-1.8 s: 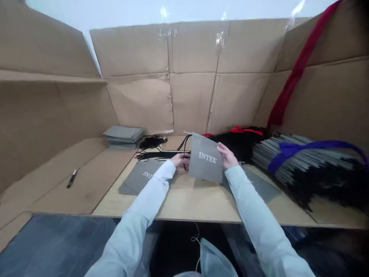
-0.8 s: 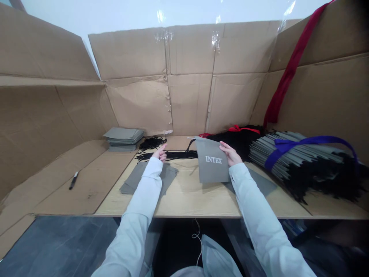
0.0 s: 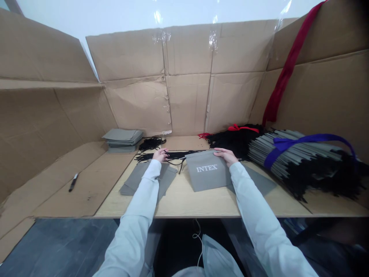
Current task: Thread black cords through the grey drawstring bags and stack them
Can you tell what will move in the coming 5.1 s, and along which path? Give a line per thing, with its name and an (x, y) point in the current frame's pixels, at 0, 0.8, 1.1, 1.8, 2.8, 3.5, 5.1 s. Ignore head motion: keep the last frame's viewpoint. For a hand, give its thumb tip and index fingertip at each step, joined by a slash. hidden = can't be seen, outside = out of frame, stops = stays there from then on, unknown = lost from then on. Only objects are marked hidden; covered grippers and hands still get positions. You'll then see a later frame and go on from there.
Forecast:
left hand: (169, 153)/(168, 149) (180, 159)/(178, 158) (179, 159)/(178, 158) (178, 154)/(177, 153) (181, 158)/(179, 157) (182, 159)/(180, 158) unknown
right hand: (214, 154)/(214, 148) (213, 155)/(214, 149) (214, 154)/(215, 149) (213, 154)/(214, 148) (217, 149)/(218, 148) (220, 147)/(221, 148) (228, 143)/(227, 146)

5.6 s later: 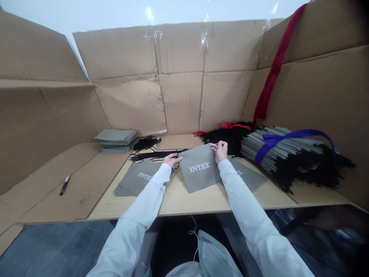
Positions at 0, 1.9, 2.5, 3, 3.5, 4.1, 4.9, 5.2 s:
left hand: (183, 159)/(178, 156) (178, 152)/(175, 150) (174, 149)/(172, 154) (175, 151)/(172, 156) (177, 152)/(174, 156) (172, 151)/(172, 154) (179, 160)/(178, 156) (177, 165)/(177, 158)
right hand: (221, 140)/(220, 143) (210, 141)/(212, 143) (209, 142)/(211, 144) (209, 143)/(211, 144) (210, 142)/(212, 143) (218, 141)/(220, 143) stops

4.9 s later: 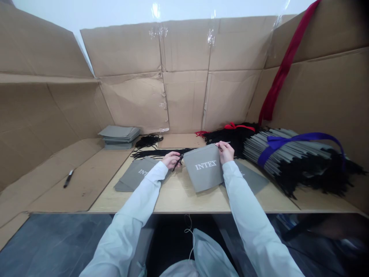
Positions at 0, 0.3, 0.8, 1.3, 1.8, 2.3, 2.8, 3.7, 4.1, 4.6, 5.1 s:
grey INTEX drawstring bag: (205, 168) (203, 169) (200, 170) (200, 171) (204, 171) (205, 171) (201, 174) (173, 171) (171, 168) (181, 168) (187, 176)
black cord: (179, 159) (177, 162) (175, 162) (176, 163) (180, 165) (178, 165) (175, 163) (148, 160) (183, 149) (196, 150) (199, 151)
thin metal threading rod: (221, 143) (220, 143) (217, 143) (216, 142) (218, 142) (217, 142) (213, 146) (213, 146) (201, 150) (205, 151) hidden
left hand: (180, 159)/(179, 155) (178, 164)/(177, 157) (179, 154)/(178, 158) (182, 155)/(177, 159) (184, 156)/(184, 163) (185, 156)/(184, 162) (180, 157)/(179, 160) (154, 155)/(150, 158) (153, 153)/(150, 156) (162, 154)/(158, 157) (167, 158)/(165, 161)
right hand: (220, 141)/(221, 143) (217, 142)/(219, 144) (214, 142)/(216, 144) (214, 142)/(216, 143) (216, 141)/(217, 143) (216, 141)/(218, 143) (225, 140)/(227, 143) (243, 141)/(245, 144) (217, 148)/(221, 149) (202, 149)/(202, 155) (200, 150)/(200, 150)

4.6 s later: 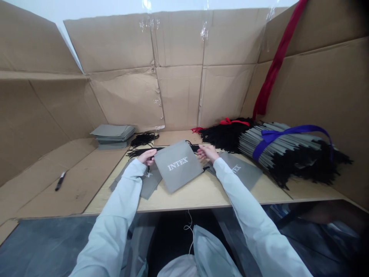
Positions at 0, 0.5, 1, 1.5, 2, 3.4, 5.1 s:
grey INTEX drawstring bag: (178, 165) (184, 172) (179, 172) (178, 175) (177, 175) (176, 176) hidden
black cord: (192, 146) (195, 147) (196, 149) (194, 154) (195, 153) (194, 154) (195, 151)
left hand: (158, 152)/(154, 155) (163, 156)/(161, 159) (160, 154)/(155, 157) stops
right hand: (198, 146)/(198, 151) (196, 146)/(196, 146) (199, 148)/(200, 142) (197, 159)/(193, 153) (198, 151)/(198, 151) (198, 155)/(196, 153) (200, 151)/(200, 149)

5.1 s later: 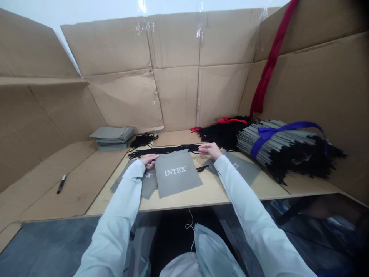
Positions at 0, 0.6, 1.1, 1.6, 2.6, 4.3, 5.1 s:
black cord: (194, 151) (198, 152) (198, 152) (198, 152) (199, 147) (198, 150) (202, 152)

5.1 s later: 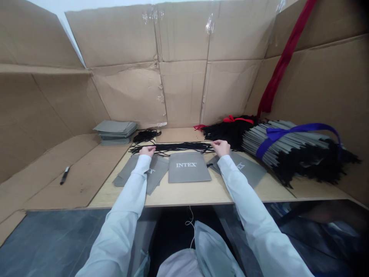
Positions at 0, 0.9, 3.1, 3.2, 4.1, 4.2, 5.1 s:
grey INTEX drawstring bag: (188, 167) (188, 169) (179, 171) stops
thin metal threading rod: hidden hidden (194, 143) (195, 144) (179, 143) (179, 143) (186, 143)
black cord: hidden (155, 147) hidden hidden (179, 161) stops
right hand: (212, 144)/(212, 144) (190, 161)/(190, 154) (210, 146)/(213, 147) (213, 150)/(215, 150) (187, 147)/(187, 148) (187, 147)/(187, 147) (192, 144)/(188, 142)

